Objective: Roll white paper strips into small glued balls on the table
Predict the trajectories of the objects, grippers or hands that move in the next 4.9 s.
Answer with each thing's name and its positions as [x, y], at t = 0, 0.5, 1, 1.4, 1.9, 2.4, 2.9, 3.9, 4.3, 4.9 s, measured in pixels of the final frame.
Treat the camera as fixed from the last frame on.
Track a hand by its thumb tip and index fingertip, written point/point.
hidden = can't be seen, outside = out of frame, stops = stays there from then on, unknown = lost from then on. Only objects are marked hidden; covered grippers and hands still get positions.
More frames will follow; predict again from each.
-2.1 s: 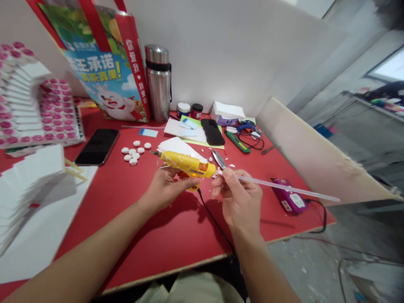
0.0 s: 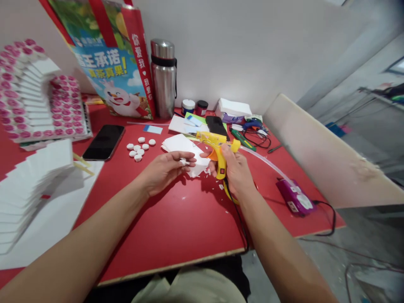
yellow hot glue gun: [218, 145] [221, 151] [217, 154] [218, 154] [218, 152] [216, 157] [212, 158] [213, 158] [214, 158] [210, 160]
long translucent glue stick: [273, 167] [295, 197] [297, 228] [291, 210] [294, 210] [302, 198] [296, 191] [300, 196] [299, 196] [298, 205]
small rolled white paper ball: [183, 162] [191, 160] [193, 165] [192, 166] [191, 163] [177, 151] stops
left hand: [187, 163]/[193, 156] [195, 164]/[194, 158] [200, 167]/[199, 160] [194, 166]/[193, 160] [189, 165]/[191, 159] [174, 153]/[175, 147] [176, 154]/[177, 148] [177, 154]/[178, 150] [179, 155]/[179, 150] [185, 155]/[180, 149]
right hand: [223, 143]/[209, 155] [204, 162]/[208, 160] [198, 163]/[203, 163] [198, 161]/[202, 162] [203, 158]/[205, 163] [205, 162]/[206, 173] [202, 164]/[203, 174] [202, 163]/[203, 172] [203, 163]/[204, 174] [200, 166]/[200, 174]

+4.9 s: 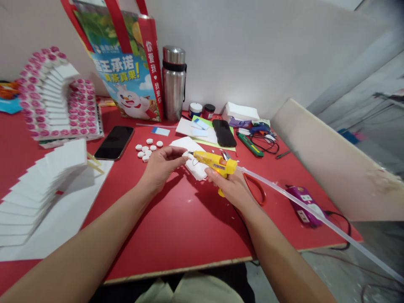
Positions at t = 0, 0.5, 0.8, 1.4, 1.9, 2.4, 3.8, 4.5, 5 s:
yellow hot glue gun: [218, 163] [216, 164] [218, 163] [244, 150] [268, 154] [262, 154] [264, 157] stops
long translucent glue stick: [314, 214] [313, 217] [314, 217] [318, 201] [337, 211] [347, 216] [351, 213] stops
small rolled white paper ball: [186, 155] [186, 156] [186, 156] [186, 153] [190, 156] [190, 156] [198, 162] [197, 163] [198, 166]
left hand: [192, 157]/[187, 151] [191, 159]/[187, 152] [194, 159]/[187, 152] [190, 155]/[185, 150] [193, 160]/[188, 153] [193, 159]/[189, 153] [199, 165]/[197, 160] [200, 165]/[196, 162] [203, 169]/[197, 165]
right hand: [207, 169]/[207, 177] [205, 169]/[201, 165] [207, 169]/[205, 174] [240, 149]/[232, 160] [260, 153]/[257, 159] [253, 156]/[257, 165] [206, 161]/[203, 160] [201, 165]/[200, 161] [204, 167]/[201, 166]

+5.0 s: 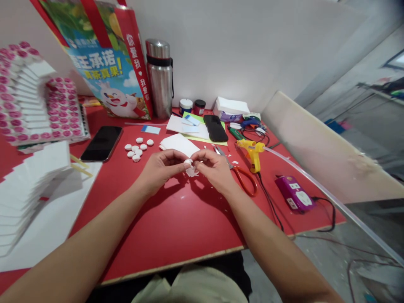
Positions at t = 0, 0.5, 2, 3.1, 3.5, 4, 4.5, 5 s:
small rolled white paper ball: [188, 162] [188, 163] [186, 161] [180, 156] [180, 155] [183, 157] stops
left hand: [193, 164]/[188, 161] [193, 166]/[189, 162] [191, 164]/[187, 153] [186, 158]/[181, 144] [183, 156]/[179, 141] [184, 158]/[185, 146] stops
right hand: [194, 163]/[192, 161] [198, 164]/[193, 165] [195, 166]/[187, 165] [194, 168]/[179, 158] [199, 164]/[186, 153] [194, 166]/[181, 153] stops

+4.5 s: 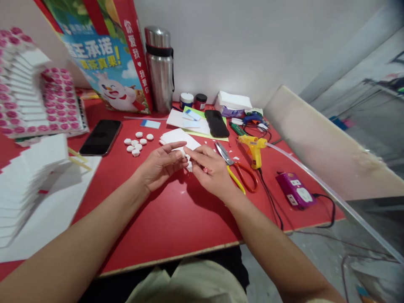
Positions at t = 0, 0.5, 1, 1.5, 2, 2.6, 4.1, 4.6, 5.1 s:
small rolled white paper ball: [183, 153] [183, 153] [183, 151] [184, 153] [183, 154] [185, 157] [191, 163] [185, 153] [185, 154]
left hand: [184, 155]/[186, 143] [184, 155]/[186, 142] [185, 153]/[185, 138] [190, 157]/[184, 135] [189, 157]/[183, 135] [190, 159]/[187, 139] [194, 166]/[198, 149] [184, 151]/[188, 149] [186, 151]/[186, 154]
right hand: [196, 162]/[180, 149] [195, 163]/[180, 149] [197, 160]/[186, 140] [195, 163]/[182, 148] [192, 165]/[181, 149] [194, 163]/[184, 155] [206, 146]/[211, 153] [215, 140]/[218, 154] [191, 157]/[194, 149]

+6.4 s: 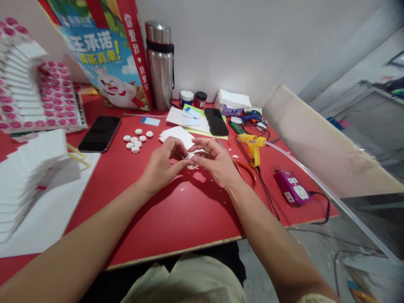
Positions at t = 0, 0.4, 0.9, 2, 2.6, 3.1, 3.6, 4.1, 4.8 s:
small rolled white paper ball: [191, 156] [195, 152] [197, 150] [191, 156] [191, 155] [190, 152] [188, 150] [187, 149] [189, 156]
scissors with yellow and red handles: [232, 162] [232, 162] [232, 162] [232, 162] [232, 162] [232, 162] [230, 164] [243, 163] [214, 169]
left hand: [192, 162]/[184, 153] [190, 153]/[186, 148] [182, 149]/[188, 149] [191, 151]/[189, 153] [196, 158]/[194, 153] [192, 154]/[190, 150] [188, 154]/[187, 148] [187, 154]/[189, 147] [195, 160]/[193, 152]
right hand: [192, 158]/[194, 142] [194, 155]/[197, 138] [196, 153]/[200, 137] [192, 159]/[193, 140] [193, 154]/[198, 145] [217, 155]/[218, 158] [235, 177]/[239, 172] [236, 179]/[237, 173] [215, 179]/[218, 170]

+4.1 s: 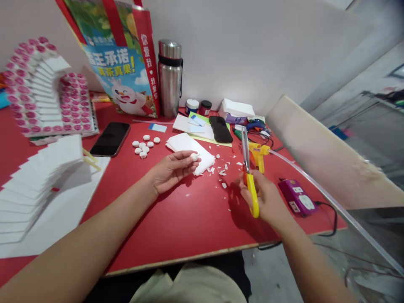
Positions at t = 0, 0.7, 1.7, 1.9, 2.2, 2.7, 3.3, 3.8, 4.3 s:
small rolled white paper ball: [194, 157] [196, 163] [196, 159] [197, 160] [196, 162] [196, 165] [196, 162] [193, 159] [190, 157]
scissors with yellow and red handles: [247, 171] [219, 177] [237, 171] [236, 169] stops
left hand: [194, 161]/[195, 154] [202, 167]/[199, 160] [199, 164]/[198, 156] [200, 162]/[197, 156] [202, 166]/[201, 159] [198, 167]/[206, 166] [200, 164]/[201, 161] [194, 159]/[199, 155] [190, 156]/[194, 154]
right hand: [241, 187]/[241, 180] [220, 187]/[223, 178] [236, 177]/[244, 180] [235, 175]/[246, 177] [211, 165]/[211, 164] [195, 165]/[196, 169] [208, 159]/[210, 162] [224, 163]/[225, 170] [243, 168]/[247, 179]

